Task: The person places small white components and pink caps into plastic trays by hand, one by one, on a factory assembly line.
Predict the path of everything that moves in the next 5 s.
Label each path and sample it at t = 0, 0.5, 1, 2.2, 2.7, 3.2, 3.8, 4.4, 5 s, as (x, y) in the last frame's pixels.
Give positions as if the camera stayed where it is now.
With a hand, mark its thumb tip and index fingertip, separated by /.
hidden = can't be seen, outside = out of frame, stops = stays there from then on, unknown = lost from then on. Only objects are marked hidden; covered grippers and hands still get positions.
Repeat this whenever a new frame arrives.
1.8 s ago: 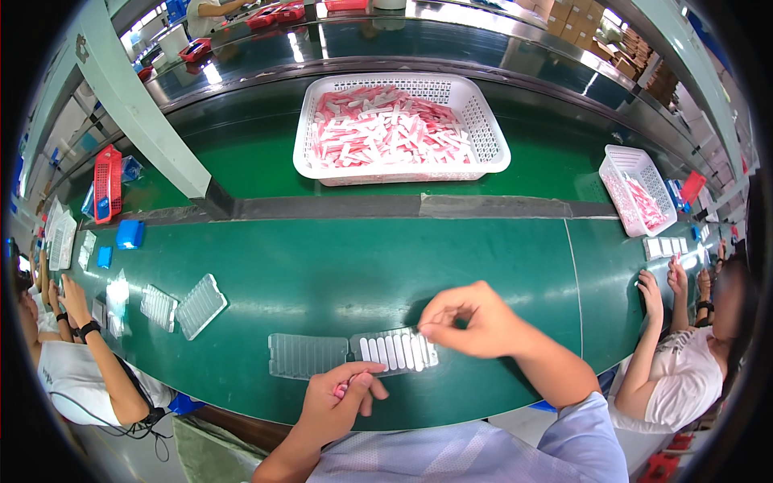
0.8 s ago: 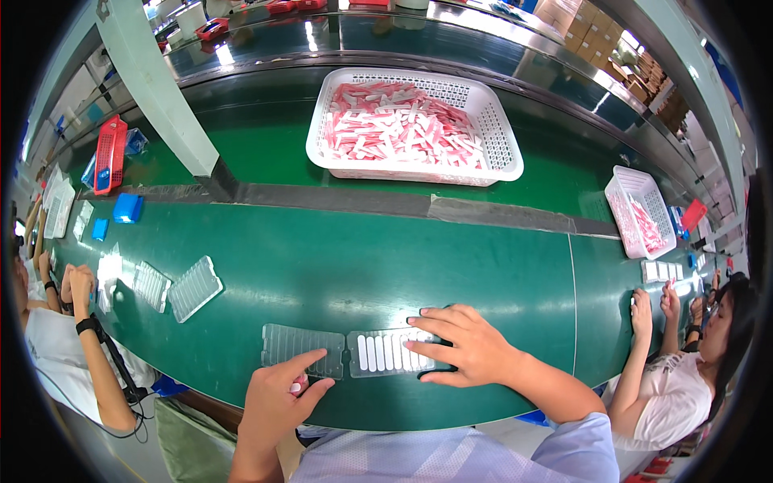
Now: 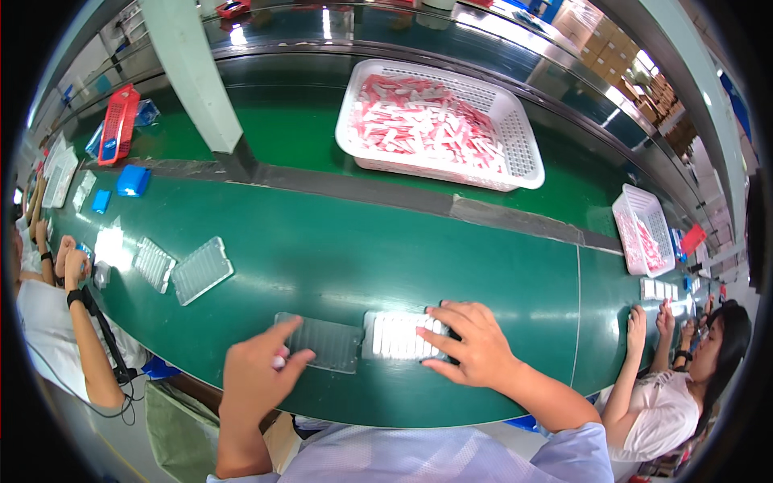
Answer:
clear plastic slotted tray: (405, 337) (308, 238) stops
clear plastic slotted tray: (319, 342) (317, 344) (394, 318) (415, 315) stops
clear plastic slotted tray: (202, 270) (207, 269) (296, 315) (328, 311) stops
bunch of pink and white pieces: (279, 357) (190, 298) (266, 341) (349, 363) (326, 355) (325, 355) (327, 356) (323, 363) (335, 363)
pink and white stick piece: hidden hidden hidden (370, 360) (394, 314) (390, 309) stops
pink and white stick piece: hidden hidden hidden hidden hidden (344, 354) (395, 320) (410, 322) (399, 310)
left hand: (311, 360)/(299, 324) (205, 288)/(189, 270) (295, 334)/(283, 305) (368, 369)/(386, 336) (345, 357)/(363, 340) (345, 365)/(359, 332) (353, 363)/(364, 330) (340, 363)/(357, 342) (356, 375)/(370, 341)
right hand: (429, 359)/(423, 331) (320, 301)/(317, 256) (407, 346)/(397, 316) (393, 361)/(383, 341) (413, 304)/(409, 308) (396, 313)/(393, 299) (405, 328)/(398, 322) (422, 323)/(423, 320) (404, 302)/(412, 275)

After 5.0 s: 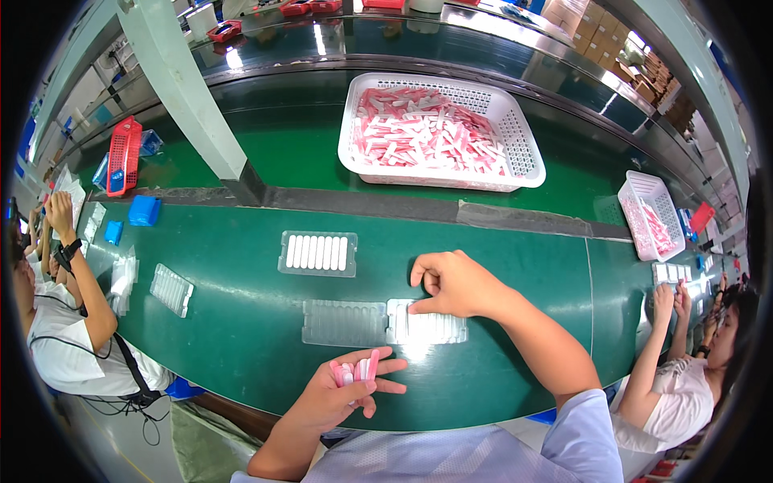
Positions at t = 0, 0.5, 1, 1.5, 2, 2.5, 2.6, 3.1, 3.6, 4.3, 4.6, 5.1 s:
bunch of pink and white pieces: (354, 372) (351, 375) (350, 375) (351, 376) (365, 385) (365, 384) (363, 380) (355, 373) stops
pink and white stick piece: hidden (371, 365) (426, 318) (420, 315) (417, 321) stops
pink and white stick piece: hidden hidden hidden hidden (382, 383) (394, 382) (395, 375) (415, 329) (434, 356) (425, 302) (425, 305) (431, 295)
left hand: (375, 381)/(387, 349) (371, 381)/(384, 351) (372, 382)/(386, 356) (372, 387)/(385, 352) (383, 393)/(384, 344) (388, 386)/(404, 379) (388, 382)/(402, 374) (382, 370)/(394, 364) (374, 372)/(386, 366) (381, 374)/(392, 368) stops
right hand: (416, 308)/(422, 282) (406, 308)/(415, 288) (431, 314)/(430, 313) (427, 319)/(426, 309) (400, 374)/(397, 355) (411, 377)/(395, 371) (414, 371)/(395, 362) (436, 332)/(431, 327) (460, 364)/(460, 361) (433, 311)/(434, 293) (436, 308)/(433, 297) (445, 294)/(439, 293)

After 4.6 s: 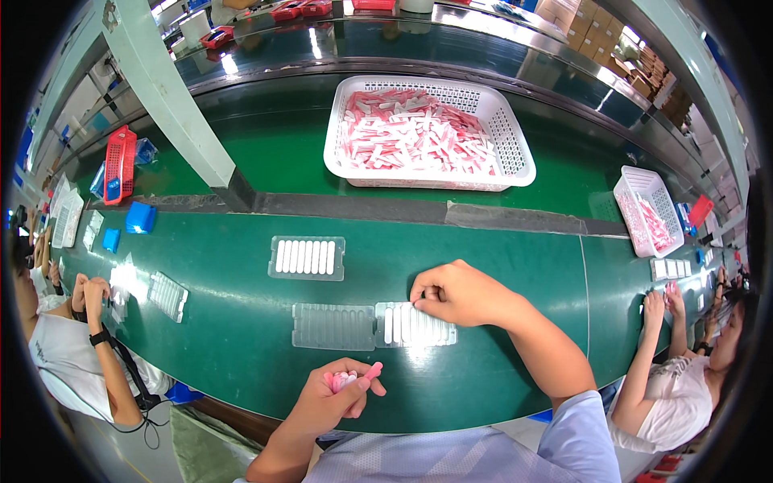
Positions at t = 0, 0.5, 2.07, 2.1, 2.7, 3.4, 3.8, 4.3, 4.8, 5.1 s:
bunch of pink and white pieces: (342, 380) (345, 379) (348, 377) (347, 377) (383, 389) (363, 377) (373, 374) (355, 377) (356, 379) (365, 382)
pink and white stick piece: (415, 307) (421, 297) (414, 324) stops
pink and white stick piece: hidden hidden hidden hidden hidden (389, 389) (412, 395) (446, 312) (434, 324) (434, 323)
pink and white stick piece: hidden hidden hidden hidden hidden hidden hidden (371, 367) (373, 367) (390, 371)
left hand: (368, 377)/(379, 372) (371, 377)/(382, 373) (372, 391)/(378, 356) (371, 390)/(376, 355) (415, 399)/(419, 361) (391, 385)/(396, 347) (399, 381)/(410, 353) (376, 374)/(393, 365) (374, 371)/(391, 363) (387, 376)/(404, 371)
right hand: (426, 310)/(423, 299) (434, 296)/(428, 295) (424, 320)/(417, 297) (425, 319)/(419, 296) (415, 388)/(412, 377) (433, 361)/(432, 341) (423, 385)/(418, 375) (453, 316)/(450, 316) (436, 348)/(441, 330) (443, 350)/(436, 330)

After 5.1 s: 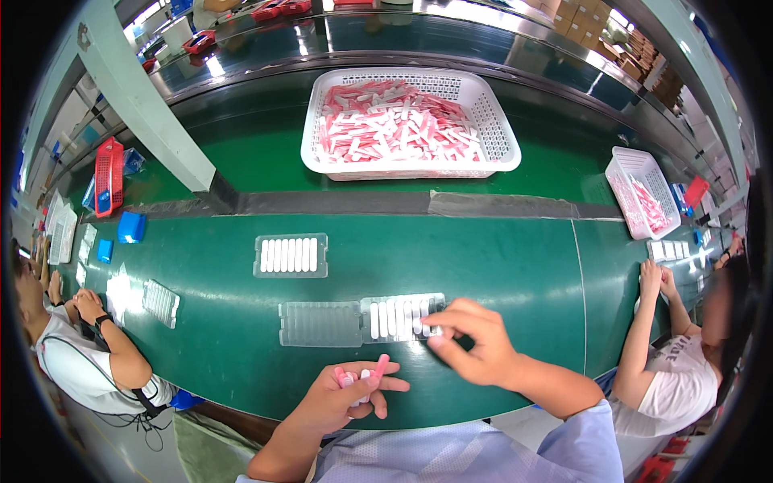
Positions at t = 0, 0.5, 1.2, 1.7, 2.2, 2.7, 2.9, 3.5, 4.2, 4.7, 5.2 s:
bunch of pink and white pieces: (355, 379) (337, 376) (349, 379) (323, 377) (262, 355) (262, 354) (264, 357) (269, 358) (268, 366) (281, 370) (281, 372)
pink and white stick piece: (380, 367) (446, 301) (425, 316) hidden hidden hidden hidden hidden hidden hidden hidden
pink and white stick piece: hidden hidden (355, 366) (377, 315) (323, 333) (294, 315) (296, 317) (294, 322) stops
pink and white stick piece: hidden hidden hidden hidden hidden hidden hidden (277, 340) (306, 324) (302, 323) (297, 323)
left hand: (377, 372)/(395, 367) (360, 376)/(375, 361) (363, 377)/(385, 357) (345, 380)/(361, 372) (277, 349)/(288, 339) (276, 352)/(288, 336) (274, 351)/(289, 331) (277, 350)/(293, 330) (279, 362)/(292, 335) (296, 371)/(310, 341) (302, 371)/(317, 348)
right hand: (431, 344)/(423, 323) (458, 289)/(456, 299) (426, 312)/(421, 283) (398, 327)/(395, 319) (338, 337)/(335, 335) (316, 334)/(309, 328) (311, 350)/(307, 336) (314, 342)/(295, 324) (312, 316)/(305, 300) (294, 352)/(287, 343) (302, 346)/(311, 348)

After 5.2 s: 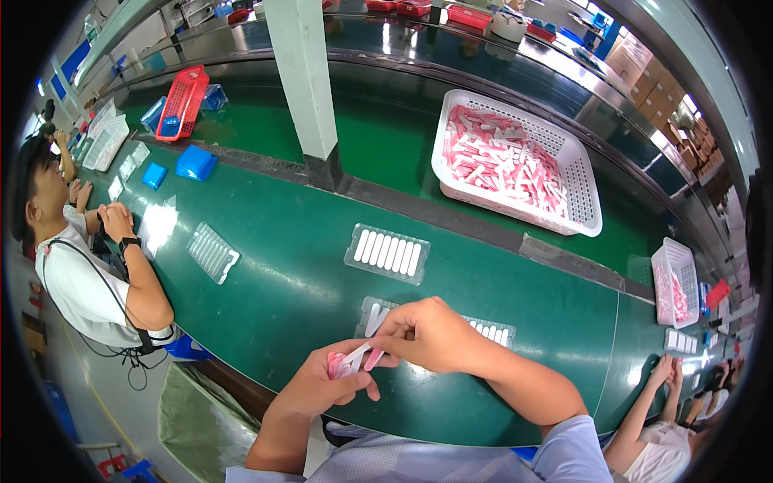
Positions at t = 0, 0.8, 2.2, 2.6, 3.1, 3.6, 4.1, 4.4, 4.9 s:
bunch of pink and white pieces: (343, 363) (333, 356) (346, 364) (332, 358) (337, 358) (356, 355) (332, 338) (365, 361) (374, 371)
pink and white stick piece: hidden hidden (380, 355) (398, 334) (393, 326) stops
pink and white stick piece: hidden hidden hidden (371, 347) (378, 346) (401, 327) stops
left hand: (370, 368)/(385, 348) (351, 351)/(367, 345) (380, 362)/(385, 350) (367, 352)/(373, 343) (374, 352)/(378, 345) (371, 341)/(378, 328) (365, 339)/(371, 312) (390, 374)/(406, 338) (404, 377)/(419, 350)
right hand: (380, 344)/(386, 348) (399, 315)/(397, 284) (401, 355)/(396, 348) (410, 324)/(408, 315) (392, 341)/(392, 334) (410, 323)/(409, 292) (416, 337)/(415, 322) (416, 363)/(414, 347) (414, 376)/(418, 368)

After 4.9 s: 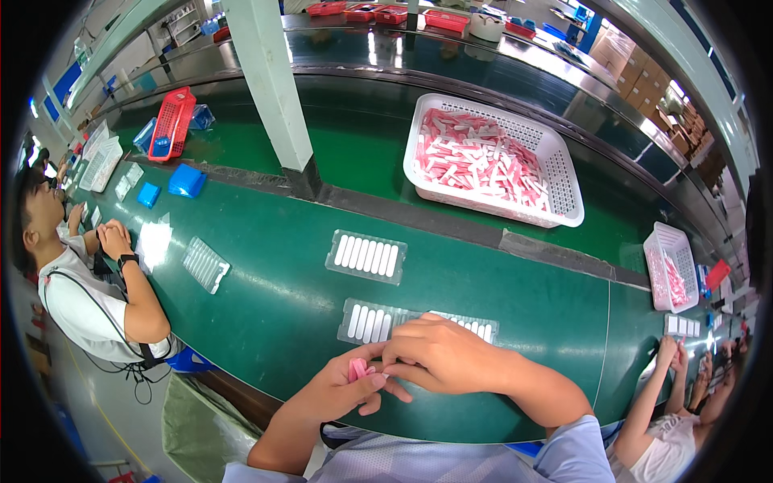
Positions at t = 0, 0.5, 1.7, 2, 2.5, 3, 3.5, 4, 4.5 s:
bunch of pink and white pieces: (359, 369) (353, 366) (335, 357) (335, 357) (343, 345) (340, 352) (341, 350) (340, 353) (353, 352)
pink and white stick piece: hidden hidden hidden (406, 313) (406, 315) (410, 337) (419, 308) (401, 329) hidden
pink and white stick piece: hidden hidden hidden (367, 352) (371, 336) (366, 343) (367, 340) (367, 343) (384, 341)
left hand: (387, 374)/(402, 349) (382, 367)/(392, 360) (363, 357)/(373, 353) (362, 358)/(374, 352) (365, 340)/(374, 336) (363, 350)/(371, 338) (362, 346)/(371, 338) (363, 349)/(372, 341) (377, 350)/(390, 337)
right hand: (396, 372)/(399, 365) (403, 374)/(390, 359) (389, 354)/(390, 338) (421, 309)/(416, 311) (423, 309)/(423, 310) (407, 327)/(407, 313) (415, 319)/(420, 306) (406, 327)/(409, 314) (404, 328)/(404, 325)

